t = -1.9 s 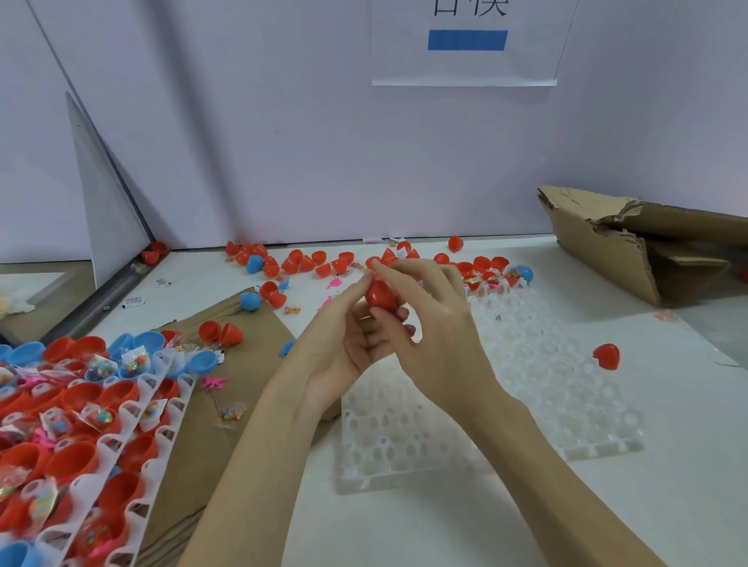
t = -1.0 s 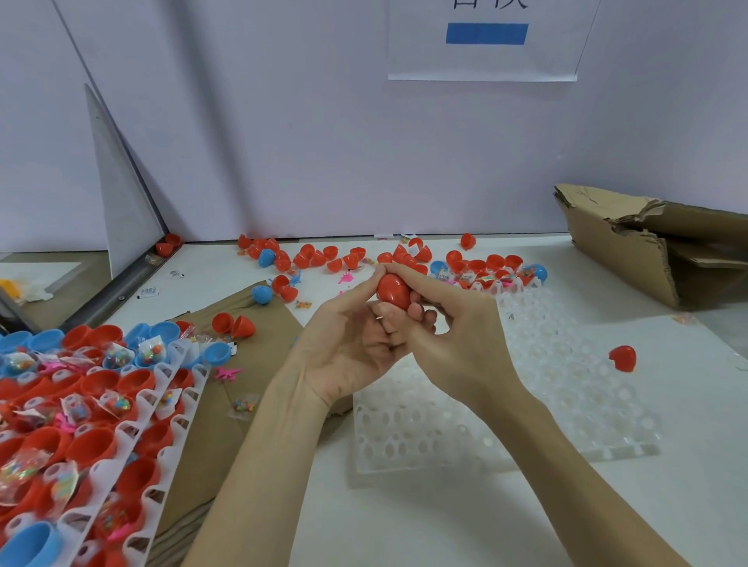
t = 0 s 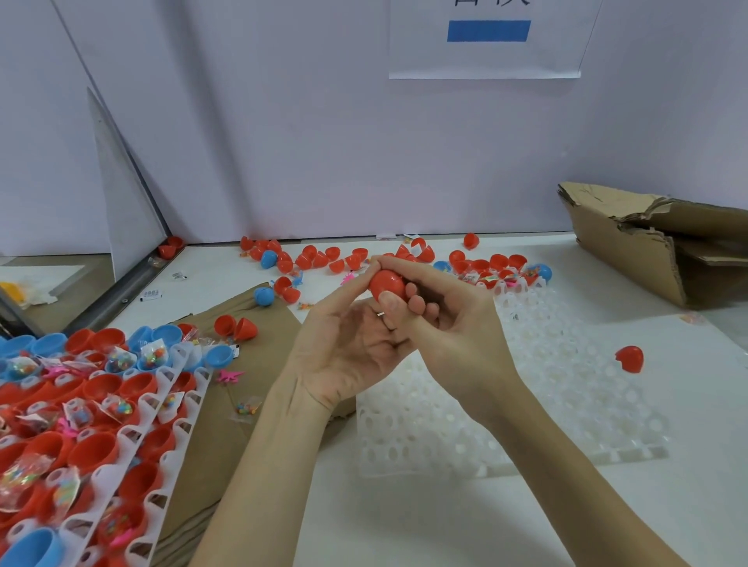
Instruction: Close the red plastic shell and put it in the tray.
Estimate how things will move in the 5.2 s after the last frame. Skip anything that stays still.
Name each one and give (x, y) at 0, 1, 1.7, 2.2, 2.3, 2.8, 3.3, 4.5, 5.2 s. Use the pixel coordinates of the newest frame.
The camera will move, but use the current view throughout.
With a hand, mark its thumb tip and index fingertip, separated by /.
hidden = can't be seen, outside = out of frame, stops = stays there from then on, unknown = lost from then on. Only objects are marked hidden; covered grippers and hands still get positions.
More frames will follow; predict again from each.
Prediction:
red plastic shell: (387, 285) (396, 291) (294, 300) (270, 311) stops
red plastic shell: hidden hidden (408, 284) (408, 284) (408, 284) (412, 281) (395, 261) (399, 296) (409, 284)
left hand: (387, 267)/(424, 295) (411, 274)/(413, 306) (310, 295)/(294, 274) (401, 290)/(395, 273) (411, 287)/(399, 269) (411, 280)/(404, 286) (403, 256)/(397, 256) (399, 293)/(397, 285) (412, 290)/(394, 264)
right hand: (385, 301)/(381, 260) (399, 307)/(397, 275) (430, 298)/(420, 281) (446, 300)/(427, 290) (447, 298)/(428, 290) (445, 294)/(428, 287) (448, 293)/(431, 286) (410, 295)/(403, 271) (423, 281)/(419, 262)

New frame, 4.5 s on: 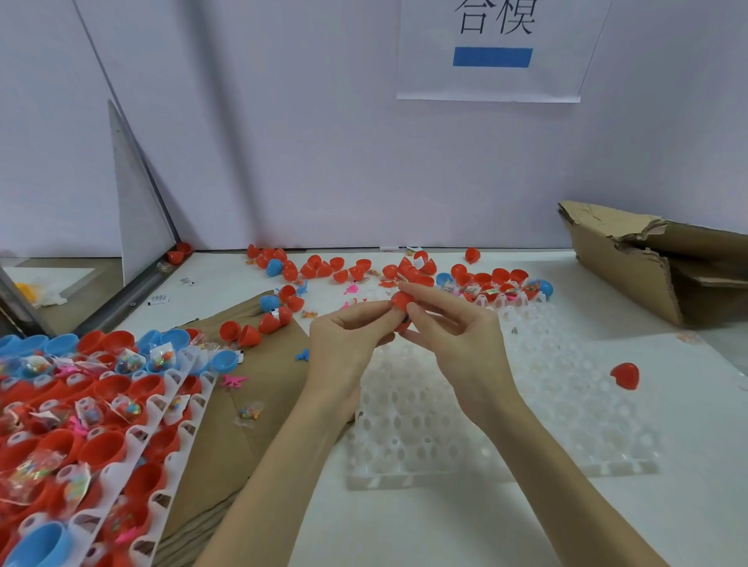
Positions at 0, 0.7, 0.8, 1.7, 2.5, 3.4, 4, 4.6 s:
red plastic shell: (401, 307) (411, 296) (408, 295) (419, 299) (410, 299) (434, 289) (613, 188) hidden
left hand: (401, 304)/(400, 297) (414, 302)/(397, 276) (410, 299)/(400, 278) (407, 291)/(419, 298) (396, 282)/(425, 300) (378, 280)/(400, 301) (360, 286)/(386, 311) (352, 287)/(379, 311)
right hand: (412, 307)/(406, 284) (424, 293)/(421, 275) (422, 296)/(417, 276) (408, 307)/(415, 280) (398, 313)/(412, 269) (424, 295)/(424, 278) (587, 198)/(585, 196) (430, 304)/(421, 254)

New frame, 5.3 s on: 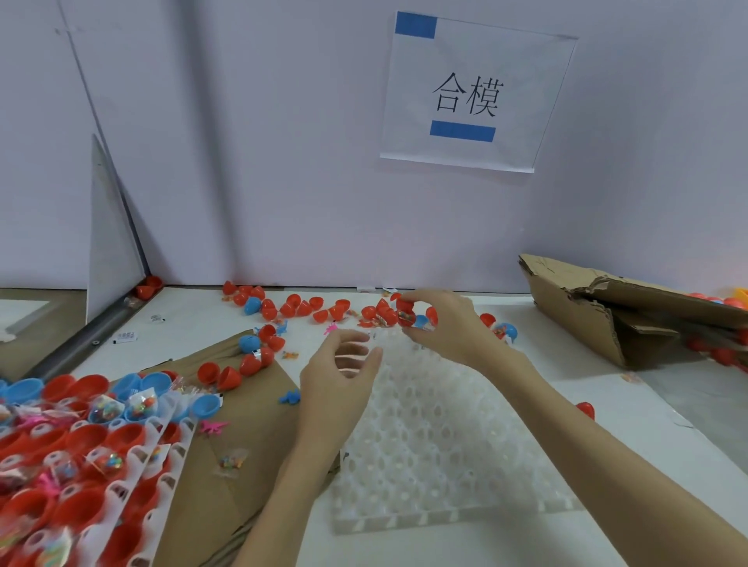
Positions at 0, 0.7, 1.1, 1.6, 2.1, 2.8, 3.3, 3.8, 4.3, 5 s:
red plastic shell: (404, 311) (401, 362) (420, 365) (409, 366) (423, 362) (405, 360) (416, 354) (423, 358) (430, 364) (422, 358)
left hand: (378, 345)/(372, 338) (394, 358)/(400, 352) (399, 341)/(410, 349) (395, 352)/(391, 344) (405, 353)/(409, 340) (400, 353)/(391, 336) (405, 355)/(400, 331) (408, 354)/(408, 346) (416, 355)/(417, 355) (401, 332)/(427, 354)
right hand: (400, 326)/(400, 298) (408, 370)/(394, 334) (416, 349)/(419, 330) (415, 356)/(407, 332) (418, 350)/(421, 329) (413, 352)/(408, 336) (420, 349)/(416, 328) (396, 371)/(408, 329) (406, 367)/(410, 343) (404, 366)/(410, 332)

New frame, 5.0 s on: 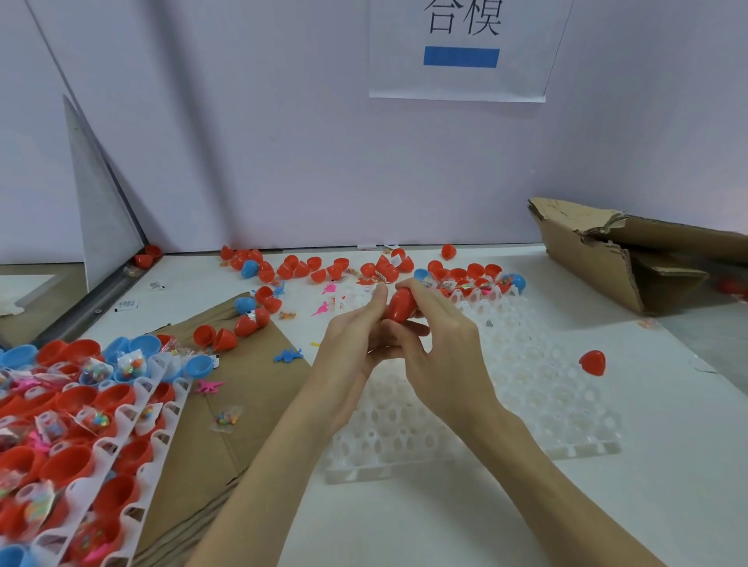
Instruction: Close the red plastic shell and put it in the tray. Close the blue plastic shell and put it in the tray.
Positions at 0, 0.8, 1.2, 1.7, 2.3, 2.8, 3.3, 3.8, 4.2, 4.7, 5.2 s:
red plastic shell: (401, 305) (399, 306) (514, 214) hidden hidden hidden hidden hidden hidden hidden hidden
blue plastic shell: (422, 277) (422, 277) (422, 277) (422, 277) (421, 277) (418, 264) (422, 284) (388, 293) (386, 306) stops
left hand: (388, 282)/(418, 305) (364, 281)/(402, 329) (347, 285)/(387, 333) (348, 289)/(387, 333) (349, 288)/(387, 333) (354, 291)/(383, 330) (363, 302)/(382, 328) (400, 304)/(384, 297) (379, 300)/(384, 303) (389, 300)/(394, 304) (381, 299)/(385, 304)
right hand: (395, 319)/(401, 283) (391, 313)/(400, 302) (523, 207)/(487, 214) unknown

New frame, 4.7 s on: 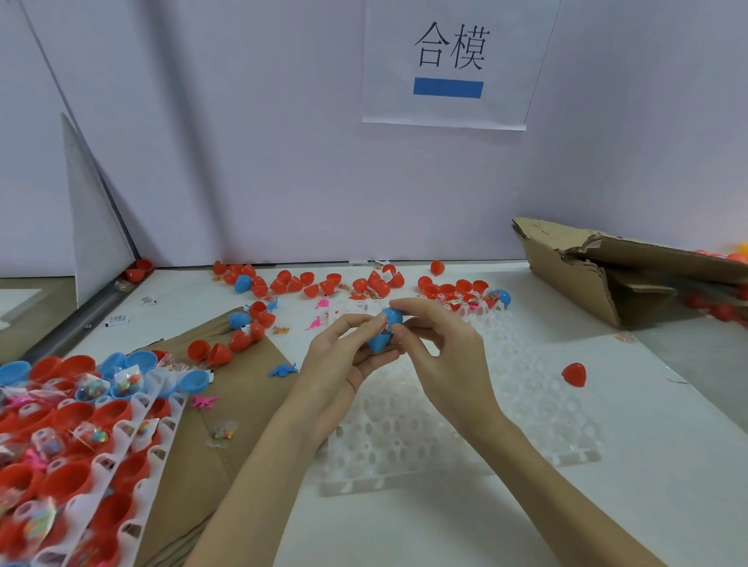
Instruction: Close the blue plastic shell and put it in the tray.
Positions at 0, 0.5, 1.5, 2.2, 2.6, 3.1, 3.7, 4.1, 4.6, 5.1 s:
blue plastic shell: (385, 330) (382, 327) (382, 322) (390, 315) (390, 313) (391, 310) (388, 308) (381, 316) stops
left hand: (384, 316)/(388, 320) (376, 314)/(379, 319) (378, 312)/(378, 319) (390, 318)/(376, 298) (389, 315)/(388, 295) (394, 313)/(390, 291) (395, 311)/(390, 291) (388, 310)/(381, 294) (384, 308)/(383, 290) (387, 311)/(385, 300)
right hand: (398, 327)/(393, 304) (395, 329)/(392, 303) (396, 327)/(395, 301) (404, 322)/(398, 296) (406, 320)/(399, 296) (407, 316)/(406, 292) (406, 317)/(407, 290) (399, 324)/(397, 296) stops

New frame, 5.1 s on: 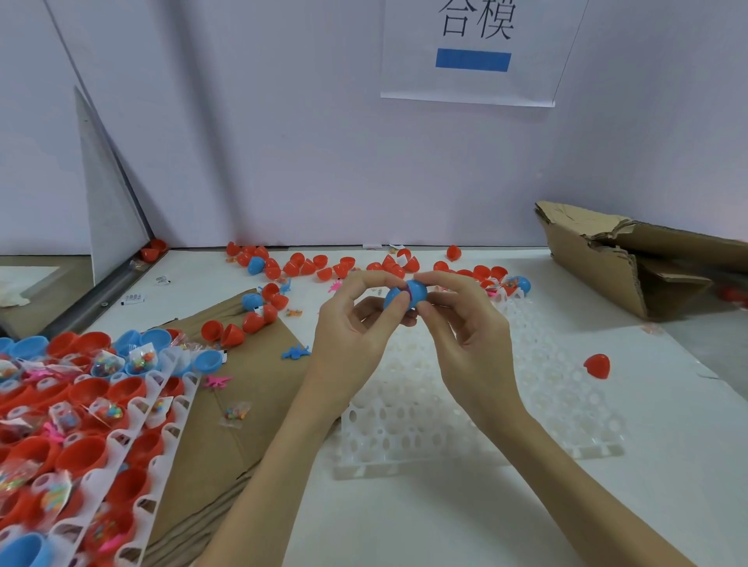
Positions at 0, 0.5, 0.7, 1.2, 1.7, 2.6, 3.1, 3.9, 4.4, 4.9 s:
blue plastic shell: (404, 297) (404, 293) (407, 295) (409, 299) (411, 306) (419, 308) (424, 303) (423, 306) (414, 308) (420, 302)
left hand: (404, 294)/(403, 283) (407, 298)/(401, 273) (411, 301)/(404, 279) (408, 302)/(406, 284) (404, 300)/(408, 291) (414, 302)/(419, 302) (422, 303)/(422, 296) (435, 320)/(424, 296) (423, 320)/(414, 294) (432, 312)/(413, 277)
right hand: (422, 305)/(420, 277) (420, 306)/(420, 276) (421, 307)/(421, 276) (423, 302)/(423, 276) (426, 304)/(419, 284) (406, 324)/(424, 286) (417, 321)/(426, 279) (402, 321)/(415, 291) (396, 329)/(418, 280) (404, 325)/(430, 275)

